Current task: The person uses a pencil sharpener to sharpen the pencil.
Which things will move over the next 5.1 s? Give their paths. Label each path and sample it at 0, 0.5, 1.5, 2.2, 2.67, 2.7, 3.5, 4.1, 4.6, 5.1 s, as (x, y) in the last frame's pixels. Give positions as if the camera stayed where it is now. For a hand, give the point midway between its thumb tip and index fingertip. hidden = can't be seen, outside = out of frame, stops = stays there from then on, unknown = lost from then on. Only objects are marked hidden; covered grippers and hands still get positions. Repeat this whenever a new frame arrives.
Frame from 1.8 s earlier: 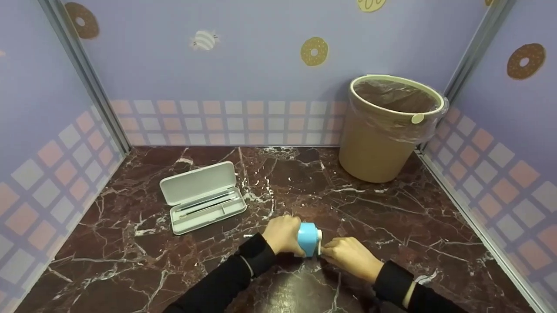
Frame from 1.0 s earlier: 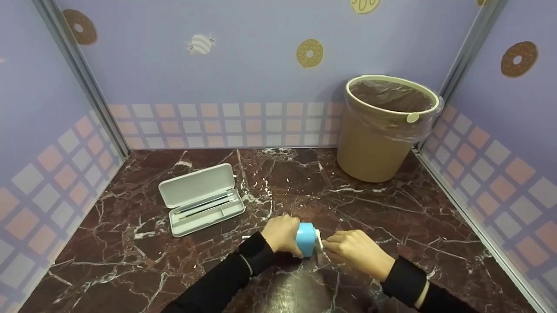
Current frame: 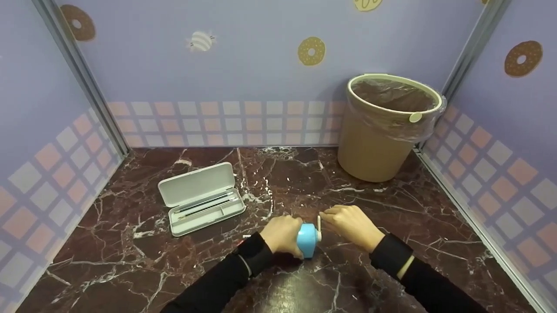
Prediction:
right hand: (319, 216) (316, 218) (317, 228) (319, 246) (323, 252) (323, 252) (326, 243) (324, 225) (320, 214) (316, 218)

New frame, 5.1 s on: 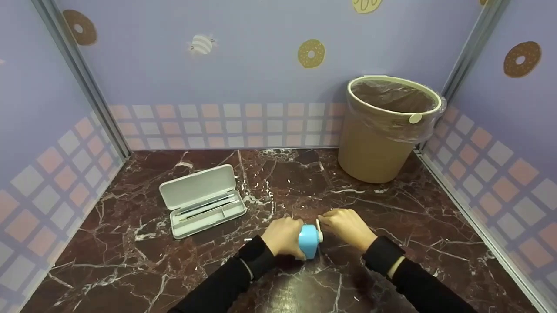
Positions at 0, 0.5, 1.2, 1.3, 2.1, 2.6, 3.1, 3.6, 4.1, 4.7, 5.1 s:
right hand: (317, 219) (319, 231) (322, 246) (322, 246) (326, 255) (325, 255) (326, 247) (325, 227) (323, 218) (320, 218) (320, 229)

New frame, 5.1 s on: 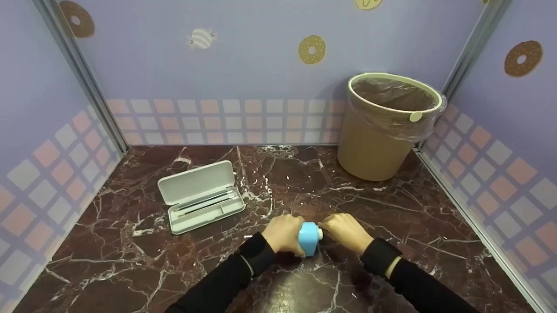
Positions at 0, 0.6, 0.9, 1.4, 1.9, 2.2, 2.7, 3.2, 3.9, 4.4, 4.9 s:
right hand: (319, 225) (324, 237) (322, 243) (324, 250) (324, 253) (327, 250) (326, 225) (322, 217) (321, 215) (324, 232) (321, 239)

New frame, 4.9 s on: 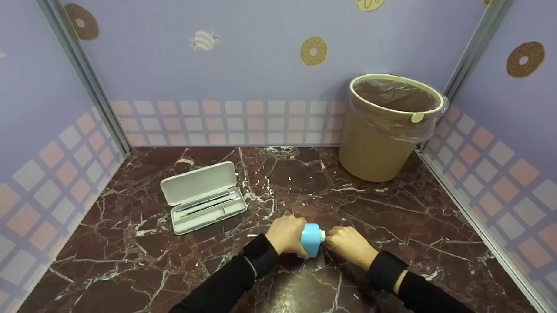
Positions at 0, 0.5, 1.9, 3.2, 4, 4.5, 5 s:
right hand: (323, 240) (324, 245) (329, 240) (321, 218) (323, 233) (326, 238) (325, 248)

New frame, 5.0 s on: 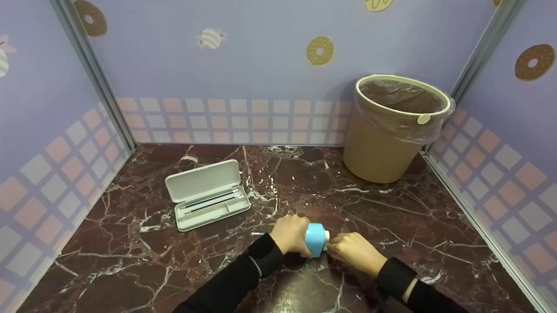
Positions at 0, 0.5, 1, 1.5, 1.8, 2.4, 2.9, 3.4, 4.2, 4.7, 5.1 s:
right hand: (328, 248) (330, 256) (333, 245) (333, 232) (331, 224) (326, 215) (324, 225) (330, 232) (329, 248) (331, 251) (333, 244)

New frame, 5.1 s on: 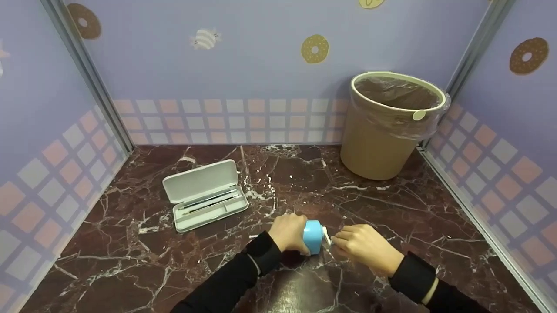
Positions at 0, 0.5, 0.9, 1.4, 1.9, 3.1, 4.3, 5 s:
right hand: (330, 241) (331, 232) (327, 217) (324, 213) (323, 225) (324, 244) (312, 228) (310, 232)

